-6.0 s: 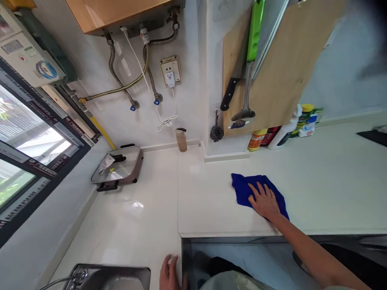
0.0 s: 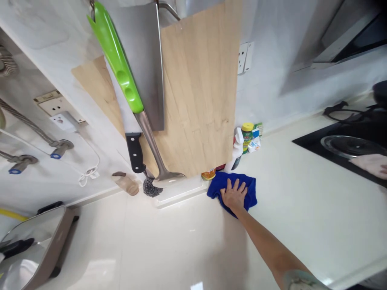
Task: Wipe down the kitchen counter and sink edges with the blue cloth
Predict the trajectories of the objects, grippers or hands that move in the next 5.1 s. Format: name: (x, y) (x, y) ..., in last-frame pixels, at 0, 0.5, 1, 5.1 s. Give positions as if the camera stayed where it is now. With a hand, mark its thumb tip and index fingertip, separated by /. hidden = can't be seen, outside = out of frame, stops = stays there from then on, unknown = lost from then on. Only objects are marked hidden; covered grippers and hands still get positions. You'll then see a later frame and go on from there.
blue cloth: (232, 192) (232, 216) (197, 275) (88, 242)
right hand: (224, 190)/(231, 180) (225, 214)/(227, 200) (192, 275)/(190, 251) unknown

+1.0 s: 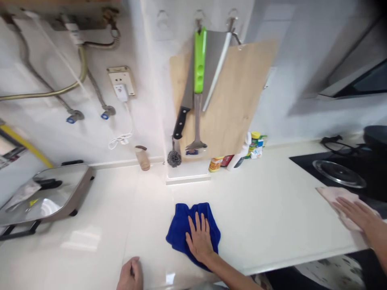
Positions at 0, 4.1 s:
blue cloth: (193, 233) (102, 197)

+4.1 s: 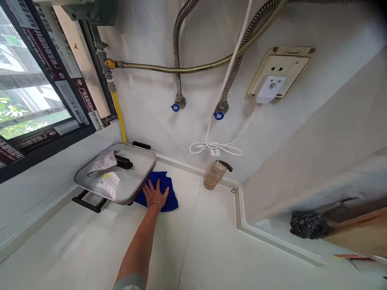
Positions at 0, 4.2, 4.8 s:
blue cloth: (157, 192) (219, 202) (233, 267)
left hand: (167, 188)/(157, 180) (231, 202)/(227, 192) (255, 277)/(244, 248)

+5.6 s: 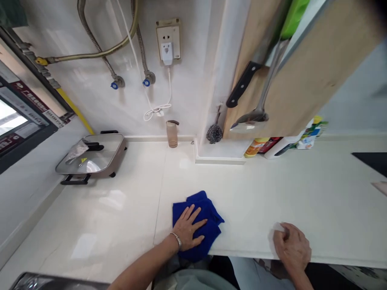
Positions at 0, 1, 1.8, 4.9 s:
blue cloth: (196, 226) (134, 226) (242, 229) (219, 182)
left hand: (201, 239)/(207, 220) (146, 229)/(143, 212) (257, 252)/(257, 225) (230, 188)/(230, 172)

